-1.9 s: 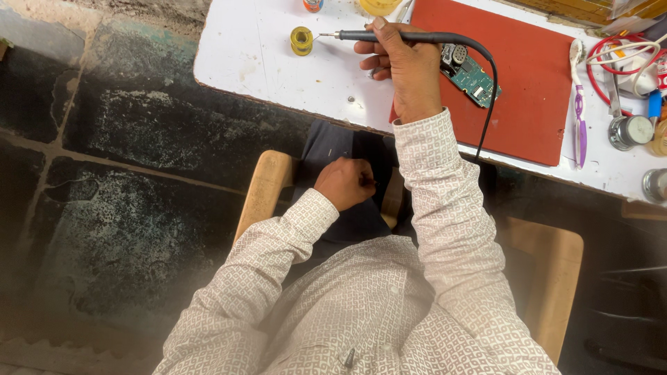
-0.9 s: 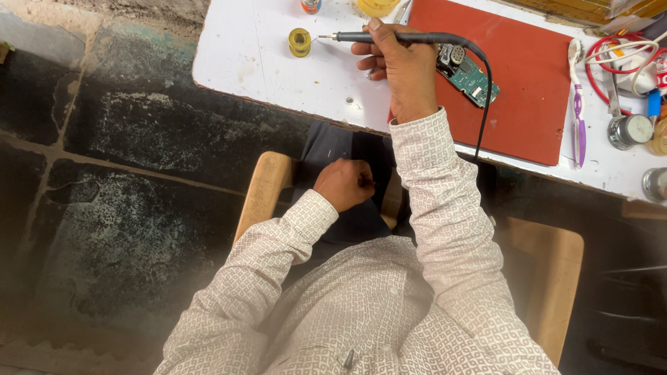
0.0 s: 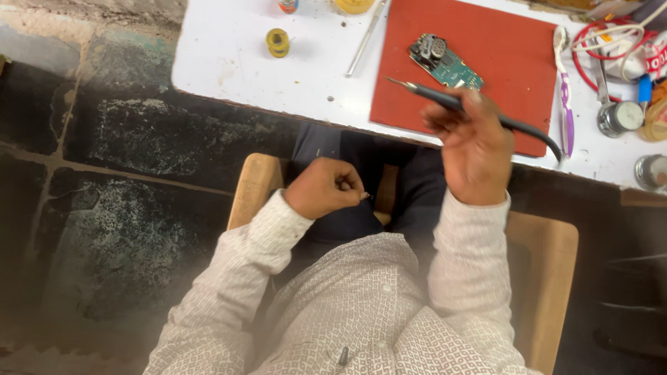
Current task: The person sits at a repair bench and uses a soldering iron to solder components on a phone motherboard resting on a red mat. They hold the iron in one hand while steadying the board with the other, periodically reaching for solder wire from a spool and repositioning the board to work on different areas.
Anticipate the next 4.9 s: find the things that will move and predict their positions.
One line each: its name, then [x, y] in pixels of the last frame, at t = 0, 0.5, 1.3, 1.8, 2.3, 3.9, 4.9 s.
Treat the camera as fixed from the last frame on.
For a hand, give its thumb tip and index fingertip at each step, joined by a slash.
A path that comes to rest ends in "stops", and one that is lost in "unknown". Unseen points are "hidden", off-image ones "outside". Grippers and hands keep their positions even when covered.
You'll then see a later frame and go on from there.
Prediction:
soldering iron with dark grey handle: [469, 107] [489, 158] [470, 146] [469, 146] [469, 146] hidden [468, 144]
tiny round dark component with leads: [367, 196] [383, 105] [395, 100] stops
left hand: [361, 195]/[359, 195] [384, 104]/[375, 111] [389, 103]/[383, 107] [390, 104]/[382, 108] [390, 103]/[384, 108] [389, 103]/[382, 108] [393, 99]/[384, 106]
right hand: [479, 99]/[457, 96] [493, 154]/[486, 143] [464, 134]/[457, 124] stops

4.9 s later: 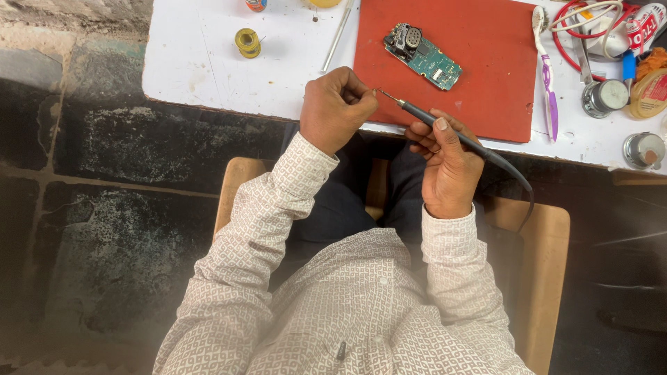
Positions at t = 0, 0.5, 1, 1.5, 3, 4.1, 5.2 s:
soldering iron with dark grey handle: [451, 134] [453, 134] [453, 134] [455, 136] [427, 146] [416, 146] [415, 147]
tiny round dark component with leads: [375, 93] [376, 92] [377, 93] [373, 89] [369, 80] stops
left hand: [373, 93]/[364, 100] [372, 95]/[364, 101] [375, 94]/[364, 101] [369, 91]/[361, 98] [366, 80]/[356, 91] stops
right hand: [444, 123]/[437, 112] [444, 122]/[436, 112] [443, 123]/[436, 112] [448, 127]/[441, 115] [416, 136]/[425, 120] [401, 136]/[410, 122] [401, 135]/[409, 123]

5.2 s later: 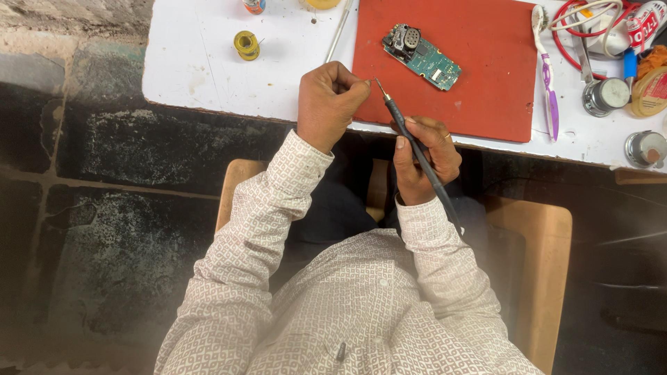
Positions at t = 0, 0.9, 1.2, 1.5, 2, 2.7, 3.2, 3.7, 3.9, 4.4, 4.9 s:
soldering iron with dark grey handle: [415, 147] [417, 145] [415, 145] [415, 145] [418, 144] [427, 138] [425, 139] stops
right hand: [401, 136]/[409, 123] [404, 134]/[412, 119] [402, 134]/[411, 120] [402, 134]/[411, 120] [404, 132]/[414, 117] [419, 127]/[422, 116] [412, 128]/[419, 116] stops

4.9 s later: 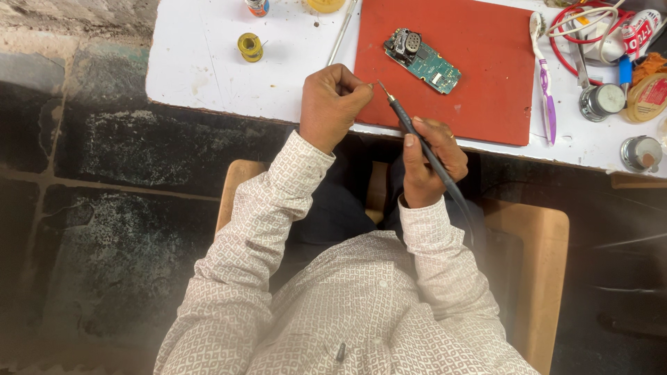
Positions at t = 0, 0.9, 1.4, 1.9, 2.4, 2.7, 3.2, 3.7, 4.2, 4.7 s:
soldering iron with dark grey handle: [421, 145] [428, 104] [438, 93] [489, 84] [466, 104] [480, 139] [467, 162] [454, 164] [452, 168] [450, 169]
tiny round dark component with leads: [371, 85] [379, 95] [378, 96] [377, 97] [390, 117] [393, 113] [401, 116] stops
left hand: [369, 88]/[360, 95] [376, 92]/[370, 96] [376, 93]/[368, 99] [376, 96]/[366, 102] [384, 117]/[376, 122] [388, 114]/[381, 116] [394, 115]/[383, 117] stops
right hand: [410, 134]/[417, 122] [402, 98]/[416, 79] [420, 90]/[427, 76] [448, 94]/[481, 60] [431, 116]/[458, 81] [463, 136]/[472, 120] [449, 149]/[461, 138] [432, 147]/[443, 137] [428, 149]/[437, 135] [426, 150]/[434, 136]

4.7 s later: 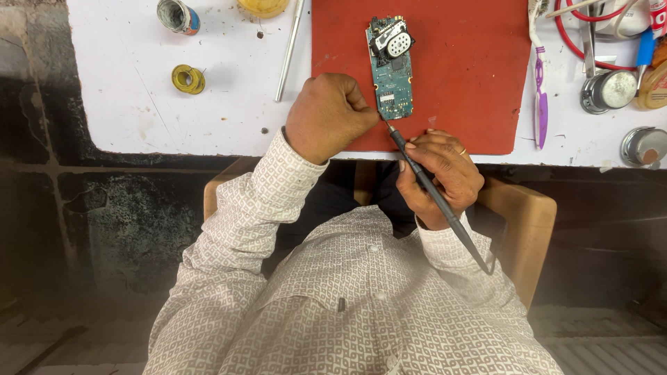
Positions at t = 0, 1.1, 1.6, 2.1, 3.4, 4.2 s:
soldering iron with dark grey handle: [427, 181] [428, 182] [428, 181] [428, 181] [472, 166] [495, 153]
tiny round dark component with leads: [380, 116] [380, 115] [379, 115] hidden [371, 112] [365, 112]
right hand: [403, 157]/[410, 146] [404, 156]/[410, 145] [404, 156]/[410, 146] [404, 155]/[410, 146] [446, 144]/[456, 134] [486, 138]/[486, 129]

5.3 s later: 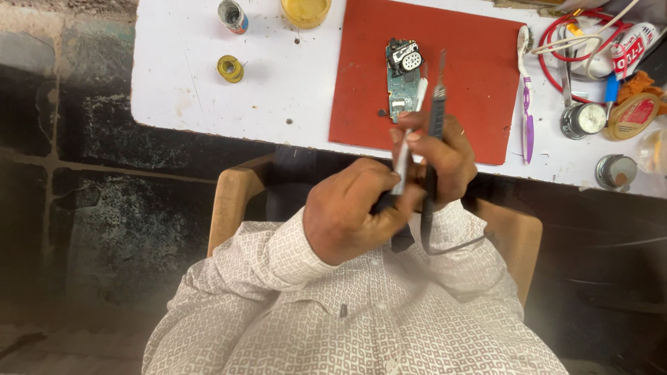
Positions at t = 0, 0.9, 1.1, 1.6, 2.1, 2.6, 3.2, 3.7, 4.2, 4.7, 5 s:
soldering iron with dark grey handle: [434, 146] [435, 109] [420, 120] [490, 114] [460, 135] [440, 138] [483, 170] [461, 180] [450, 186] stops
silver craft knife: [406, 151] [414, 106] [401, 109] [460, 103] [433, 130] [411, 130] [456, 158] [433, 161] [424, 163] stops
round yellow flux tub: [305, 9] [357, 52] [369, 68] [321, 45] [359, 75] [367, 92] [290, 44] stops
left hand: [407, 192]/[383, 180] [364, 83]/[336, 25] [374, 95]/[352, 36] [340, 71]/[300, 18] [358, 104]/[339, 48] [368, 121]/[351, 61] [312, 71]/[272, 21] [380, 115]/[371, 113] stops
right hand: [390, 133]/[416, 132] [402, 112]/[409, 112] [386, 114]/[392, 112] [464, 115]/[477, 109] [425, 135]/[442, 131] [404, 133]/[415, 130] [450, 161]/[468, 157] [424, 166]/[440, 167] [414, 169]/[429, 170] stops

